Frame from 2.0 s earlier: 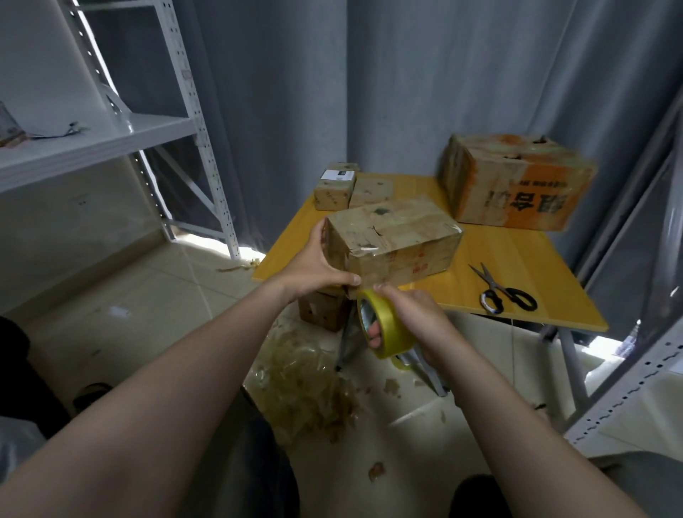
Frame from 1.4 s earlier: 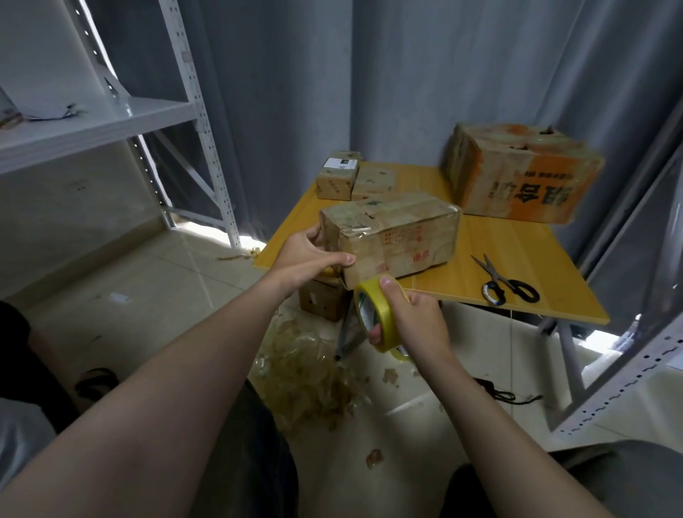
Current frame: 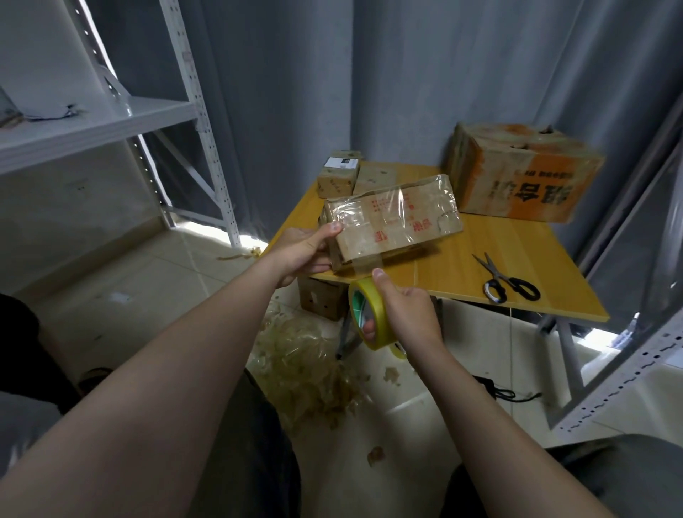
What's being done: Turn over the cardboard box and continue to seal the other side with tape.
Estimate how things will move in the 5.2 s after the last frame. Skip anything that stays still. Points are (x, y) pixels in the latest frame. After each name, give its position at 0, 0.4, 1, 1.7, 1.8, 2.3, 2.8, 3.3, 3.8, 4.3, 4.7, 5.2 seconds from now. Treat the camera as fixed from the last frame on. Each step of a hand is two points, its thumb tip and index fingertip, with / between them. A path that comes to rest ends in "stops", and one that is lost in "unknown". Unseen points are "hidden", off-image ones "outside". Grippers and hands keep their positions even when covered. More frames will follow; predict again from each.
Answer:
small brown cardboard box with shipping label: (392, 222) (399, 234) (406, 234) (408, 234) (408, 233) (407, 235) (406, 235) (404, 230) (402, 233) (399, 236) (400, 238) (401, 243)
yellow packing tape roll: (370, 313) (368, 303) (373, 294) (380, 289) (381, 295) (381, 326) (375, 329) (378, 306) (373, 293) (369, 294) (369, 314) (360, 340)
left hand: (343, 225)/(338, 237) (340, 224)/(337, 261) (370, 237)/(353, 203) (374, 241)/(340, 201) (374, 242)/(339, 202) (373, 238)/(345, 201) (372, 217)/(349, 205) (357, 193)/(347, 227) (377, 220)/(341, 198) (368, 242)/(335, 196) (365, 218)/(337, 193) (360, 251)/(336, 205)
right hand: (379, 268)/(368, 308) (372, 260)/(360, 296) (372, 259)/(363, 275) (382, 269)/(367, 292) (380, 275)/(368, 300) (387, 310)/(372, 336) (384, 299)/(366, 334) (389, 275)/(370, 310) (378, 260)/(364, 277) (380, 261)/(363, 282) (374, 292)/(359, 309) (365, 309)/(354, 336)

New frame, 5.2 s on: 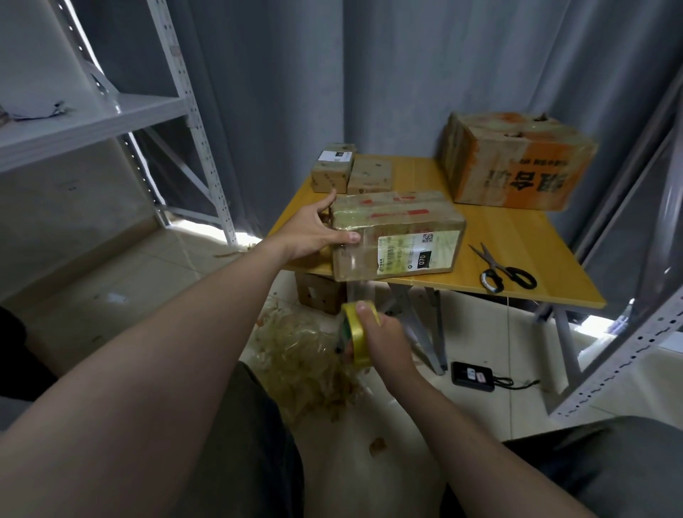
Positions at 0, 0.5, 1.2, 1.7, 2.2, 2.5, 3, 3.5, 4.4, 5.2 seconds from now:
small brown cardboard box with shipping label: (397, 235) (399, 226) (407, 230) (404, 225) (404, 225) (403, 225) (405, 219) (404, 210) (406, 217) (405, 224)
yellow packing tape roll: (357, 333) (360, 314) (355, 280) (361, 275) (358, 311) (359, 313) (378, 297) (381, 286) (359, 267) (347, 306)
left hand: (355, 244)/(331, 199) (361, 202)/(352, 214) (368, 192)/(353, 190) (362, 226)/(351, 190) (364, 215)/(352, 186) (358, 199)/(355, 192) (374, 202)/(360, 190) (364, 184)/(360, 207) (374, 213)/(365, 191) (371, 202)/(362, 182)
right hand: (362, 302)/(352, 329) (372, 280)/(353, 309) (352, 258)/(342, 272) (363, 255)/(348, 271) (370, 285)/(350, 312) (370, 284)/(350, 313) (381, 282)/(368, 297) (386, 260)/(376, 277) (359, 235)/(350, 253) (356, 274)/(337, 296)

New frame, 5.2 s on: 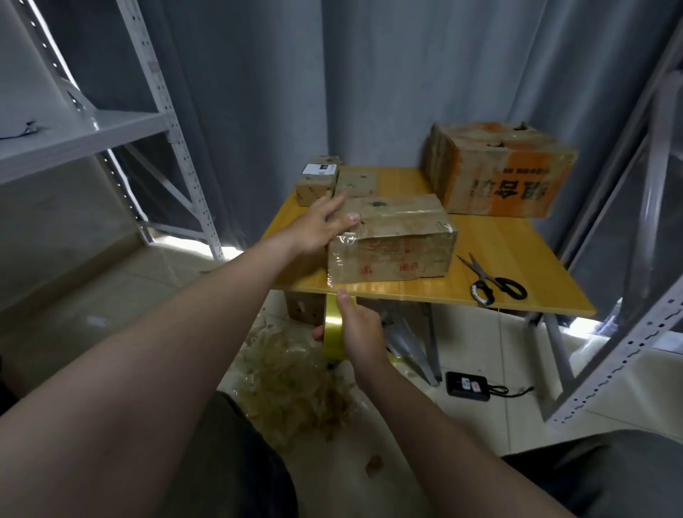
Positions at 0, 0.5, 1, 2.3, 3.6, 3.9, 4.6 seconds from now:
yellow packing tape roll: (336, 326) (341, 330) (345, 331) (345, 336) (344, 356) (355, 360) (394, 309)
black-handled scissors: (490, 281) (490, 281) (479, 272) (405, 293) (404, 298) (422, 235) (460, 257)
left hand: (357, 216)/(347, 196) (352, 284)/(354, 291) (351, 292)/(351, 298) (351, 294)/(352, 297) (354, 317)/(354, 327) (373, 317)/(374, 322) (397, 277)/(406, 265)
right hand: (344, 292)/(325, 315) (352, 288)/(343, 306) (481, 283)/(505, 281) (404, 309)/(405, 304) (397, 310)/(401, 307) (413, 243)/(423, 237) (424, 240)/(423, 245)

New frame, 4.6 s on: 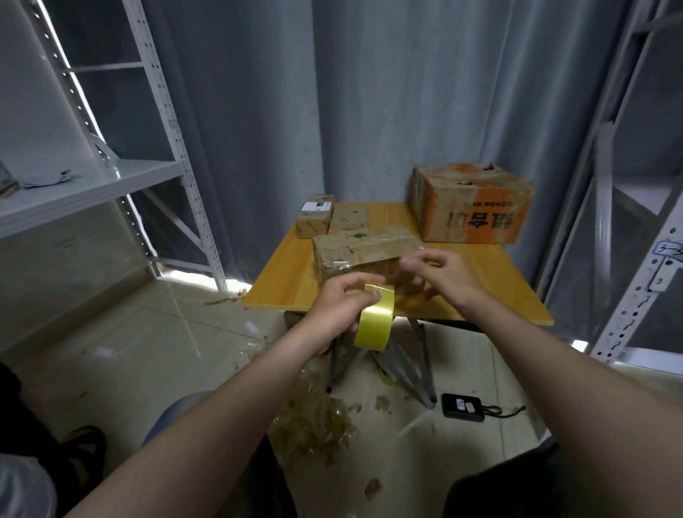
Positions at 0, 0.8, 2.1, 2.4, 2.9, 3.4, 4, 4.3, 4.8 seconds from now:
small brown cardboard box with shipping label: (368, 257) (368, 257) (378, 262) (366, 235) (335, 214) (343, 215) (359, 210) (358, 208) (355, 213)
yellow packing tape roll: (375, 317) (374, 301) (467, 242) (465, 247) (463, 255) stops
black-handled scissors: (434, 274) (471, 290) stops
left hand: (378, 292)/(386, 282) (362, 253)/(367, 255) (389, 270)/(379, 223) (381, 226)/(351, 196) (356, 205)/(317, 221) (348, 208)/(318, 216) (348, 209)/(329, 212) (365, 205)/(325, 199) (370, 214)/(329, 205)
right hand: (398, 261)/(399, 266) (373, 260)/(375, 261) (447, 252)/(465, 228) (435, 238)/(447, 229) (351, 202)/(368, 203) (367, 209)/(382, 206) (396, 202)/(368, 221) (400, 197)/(393, 207) (383, 207)/(392, 210)

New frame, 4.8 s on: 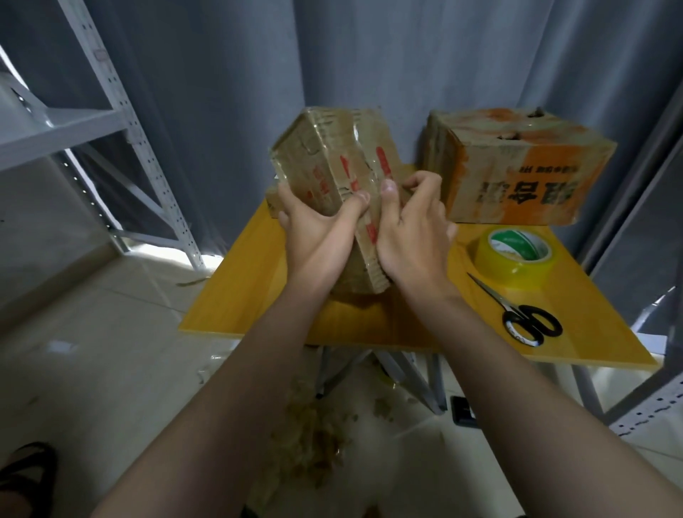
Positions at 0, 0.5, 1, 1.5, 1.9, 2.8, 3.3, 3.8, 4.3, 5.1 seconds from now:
small brown cardboard box with shipping label: (341, 197) (366, 198) (351, 189) (351, 189) (362, 185) (342, 188) (359, 195) (331, 186) (393, 157) (399, 157)
left hand: (369, 194)/(304, 177) (370, 198)/(329, 176) (383, 200)/(313, 184) (376, 197)/(320, 191) (365, 193)/(318, 179) (368, 196)/(302, 195) (357, 204)/(336, 186) (305, 174)/(298, 190) (288, 168)/(306, 174) (394, 172)/(403, 174)
right hand: (391, 181)/(404, 184) (434, 171)/(405, 190) (408, 176)/(420, 183) (395, 181)/(416, 195) (441, 164)/(416, 198) (371, 189)/(405, 170) (431, 174)/(430, 171) (370, 206)/(371, 216) (396, 151)/(404, 175) (460, 180)/(450, 176)

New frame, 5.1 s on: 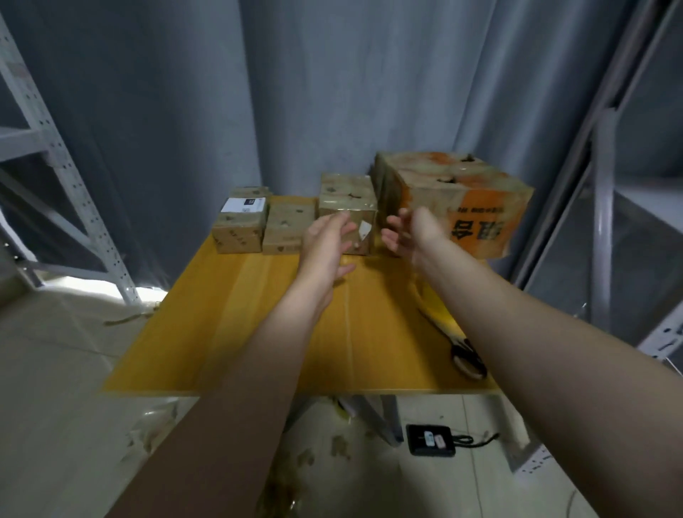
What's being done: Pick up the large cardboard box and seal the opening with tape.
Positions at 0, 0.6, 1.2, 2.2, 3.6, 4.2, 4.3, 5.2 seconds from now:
yellow packing tape roll: (429, 297) (429, 297) (429, 297) (429, 297) (429, 297) (429, 297) (429, 297) (469, 192)
large orange-printed cardboard box: (452, 204) (451, 204) (495, 156) (286, 338) (313, 311) (315, 304) (314, 305) (321, 300)
left hand: (345, 213)/(353, 214) (418, 176)/(405, 180) (438, 156)/(419, 154) (169, 322)/(168, 340) (308, 329)/(289, 277) (284, 343)/(283, 252) (285, 341)/(284, 250) (299, 324)/(282, 243)
right hand: (406, 220)/(396, 216) (520, 180)/(530, 200) (561, 148)/(579, 158) (404, 294)/(429, 316) (340, 238)/(366, 198) (357, 207)/(367, 200) (405, 208)/(398, 213) (478, 206)/(475, 207)

